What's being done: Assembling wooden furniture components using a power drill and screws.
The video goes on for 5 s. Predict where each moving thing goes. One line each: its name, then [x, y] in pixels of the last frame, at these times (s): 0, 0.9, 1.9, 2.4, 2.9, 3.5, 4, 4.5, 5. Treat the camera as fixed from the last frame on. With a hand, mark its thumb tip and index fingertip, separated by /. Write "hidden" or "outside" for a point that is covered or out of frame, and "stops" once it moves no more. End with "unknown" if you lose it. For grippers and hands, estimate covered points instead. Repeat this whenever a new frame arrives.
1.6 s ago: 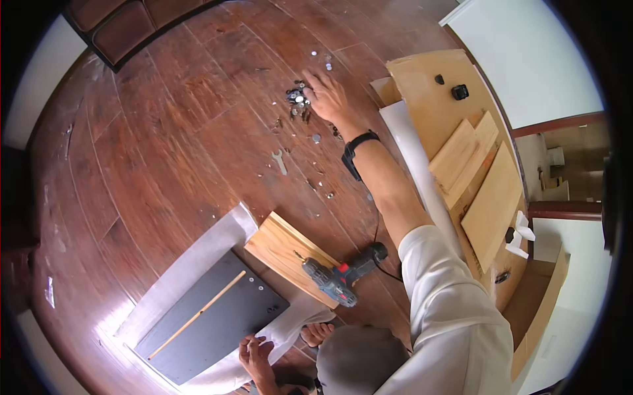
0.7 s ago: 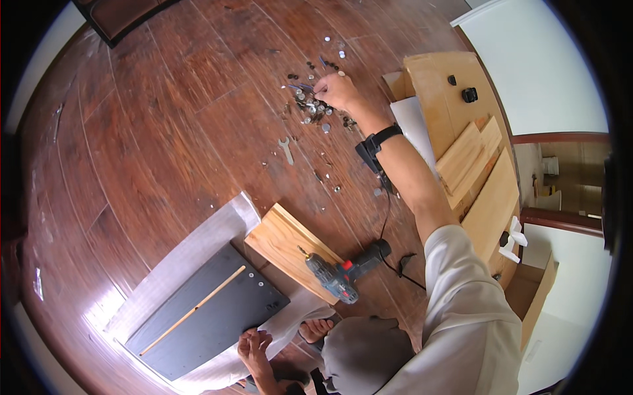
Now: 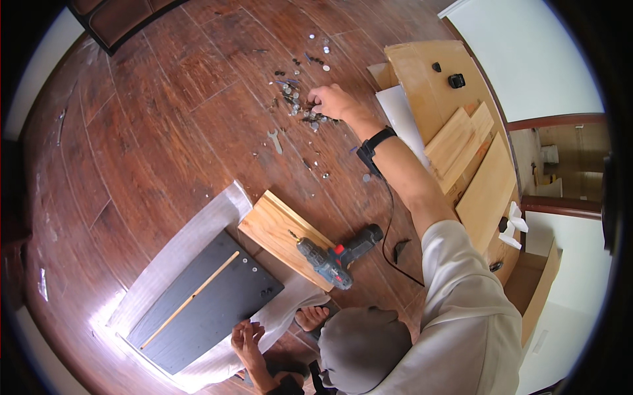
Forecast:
blue cordless power drill: [331, 261] [331, 261] [331, 261] [331, 261] [331, 261] [331, 261] [331, 261] [337, 242] [324, 300]
small black plastic fitting: hidden hidden hidden [275, 74] [288, 287] [300, 296] [296, 300] [267, 292] [261, 295]
left hand: [246, 324]/[247, 322] [261, 269]/[271, 262] [264, 299]/[268, 295] [262, 300]/[267, 300] [294, 302]/[295, 296] [299, 306]/[300, 304] [295, 305]/[296, 300] [268, 302]/[267, 292] [263, 305]/[257, 294]
right hand: [312, 109]/[310, 101] [289, 269]/[285, 264] [292, 81]/[288, 78] [272, 77]/[273, 72] [290, 290]/[286, 287] [305, 296]/[302, 294] [311, 303]/[301, 295] [355, 245]/[337, 225] [333, 314]/[330, 308]

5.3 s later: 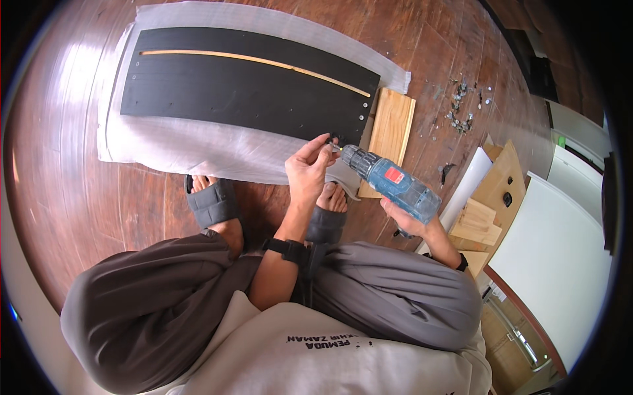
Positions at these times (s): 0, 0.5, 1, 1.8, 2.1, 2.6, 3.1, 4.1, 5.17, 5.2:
blue cordless power drill: [393, 182] [392, 170] [375, 173] [357, 157] [349, 154] [339, 163] [390, 162] [417, 172] stops
small black plastic fitting: [331, 139] [323, 137] [321, 138] [304, 130] [301, 130] [300, 134] [289, 129] stops
left hand: [327, 146]/[326, 137] [320, 143]/[321, 134] [316, 144]/[318, 135] [301, 139]/[295, 139] [289, 132]/[299, 145] [291, 134]/[297, 148] [281, 136]/[288, 149] [289, 128]/[275, 142] [289, 128]/[264, 132] [284, 129]/[259, 129]
right hand: [384, 203]/[386, 201] [381, 194]/[381, 192] [373, 193]/[373, 184] [356, 176]/[358, 166] [349, 178]/[352, 162] [352, 182]/[349, 149] [391, 177]/[401, 153] [344, 148]/[345, 140] [329, 142]/[336, 132] [323, 145]/[331, 132]

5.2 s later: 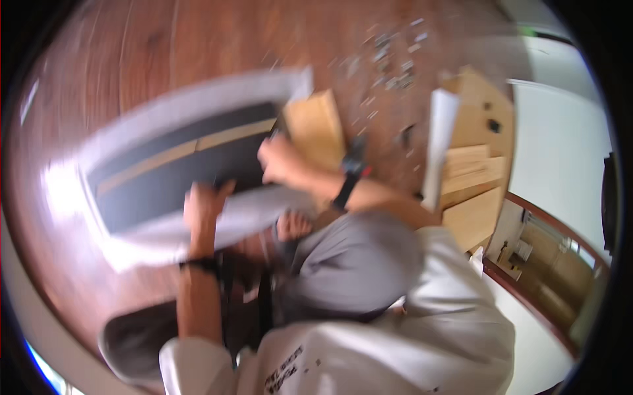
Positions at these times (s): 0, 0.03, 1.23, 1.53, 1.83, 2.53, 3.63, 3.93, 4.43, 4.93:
small black plastic fitting: hidden hidden [398, 44] [326, 131] [348, 135] [341, 144] [311, 145] [305, 153] [308, 154] [330, 168]
small dark screw: hidden hidden hidden hidden hidden hidden hidden [399, 84] [383, 73] [339, 169]
left hand: [236, 181]/[221, 192] [233, 184]/[216, 191] [229, 193]/[218, 210] [328, 143]/[322, 134] [346, 140]/[347, 136] [336, 151]/[332, 142] [304, 143]/[306, 143] [302, 155]/[301, 151] [305, 154]/[304, 153] [324, 173]/[323, 167]
right hand: [275, 175]/[278, 162] [271, 179]/[275, 163] [396, 48]/[400, 46] [333, 132]/[326, 129] [358, 130]/[349, 128] [362, 110]/[358, 102] [386, 114]/[386, 110] [398, 88]/[399, 85] [383, 77]/[386, 72] [345, 172]/[346, 165]

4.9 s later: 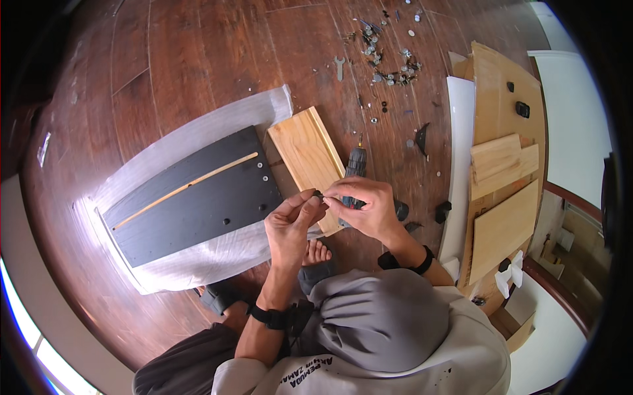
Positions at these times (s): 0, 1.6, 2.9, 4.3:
blue cordless power drill: [356, 173] [386, 188] [234, 252] [206, 257]
small black plastic fitting: [318, 195] [246, 229] [203, 232] [208, 229]
small dark screw: [322, 197] [257, 223] [216, 225] [218, 220]
left hand: [310, 202]/[311, 194] [252, 227]/[252, 217] [216, 231]/[214, 225] [221, 227]/[225, 231]
right hand: [331, 200]/[331, 191] [372, 213]/[371, 190] [252, 263]/[229, 237] [227, 263]/[210, 243]

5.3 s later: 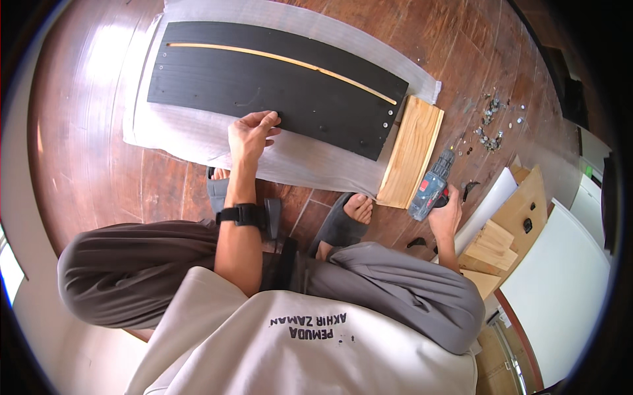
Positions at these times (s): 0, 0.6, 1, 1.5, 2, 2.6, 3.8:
left hand: [271, 110]/[273, 116] [275, 110]/[260, 120] [268, 114]/[248, 123] [256, 118]/[232, 127] [245, 114]/[230, 119] [238, 116]/[225, 120] [249, 113]/[236, 119]
right hand: [430, 198]/[445, 184] [426, 192]/[438, 179] [420, 192]/[434, 180] [416, 199]/[425, 182] [484, 151]/[484, 148] [491, 138]/[493, 139] [481, 144]/[485, 139]

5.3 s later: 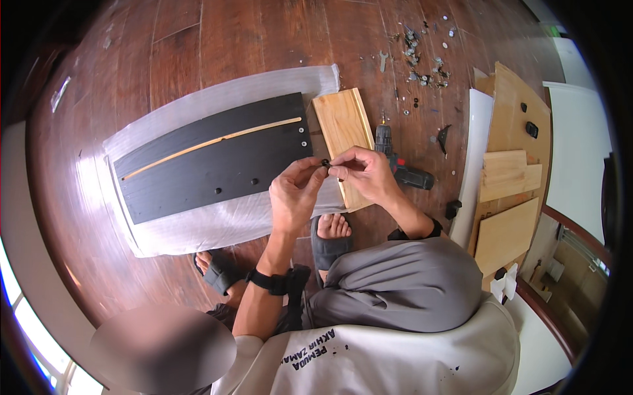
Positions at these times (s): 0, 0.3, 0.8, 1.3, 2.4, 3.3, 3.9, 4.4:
blue cordless power drill: [394, 161] [394, 161] [386, 164] [386, 146] [222, 186] [214, 190] [208, 202] [190, 197]
small black plastic fitting: [325, 163] [324, 179] [318, 169] [211, 188] [200, 191] stops
left hand: [322, 171]/[318, 163] [326, 183]/[327, 174] [315, 173]/[318, 171] [209, 197]/[210, 189] [201, 199]/[199, 192] [201, 199]/[201, 195] [203, 197]/[204, 195] [201, 199]/[208, 198]
right hand: [331, 173]/[332, 166] [333, 179]/[337, 173] [403, 180]/[403, 150] [370, 174]/[368, 157] [234, 212]/[234, 201] [229, 213]/[222, 198] [226, 221]/[206, 200] [203, 220]/[202, 206]

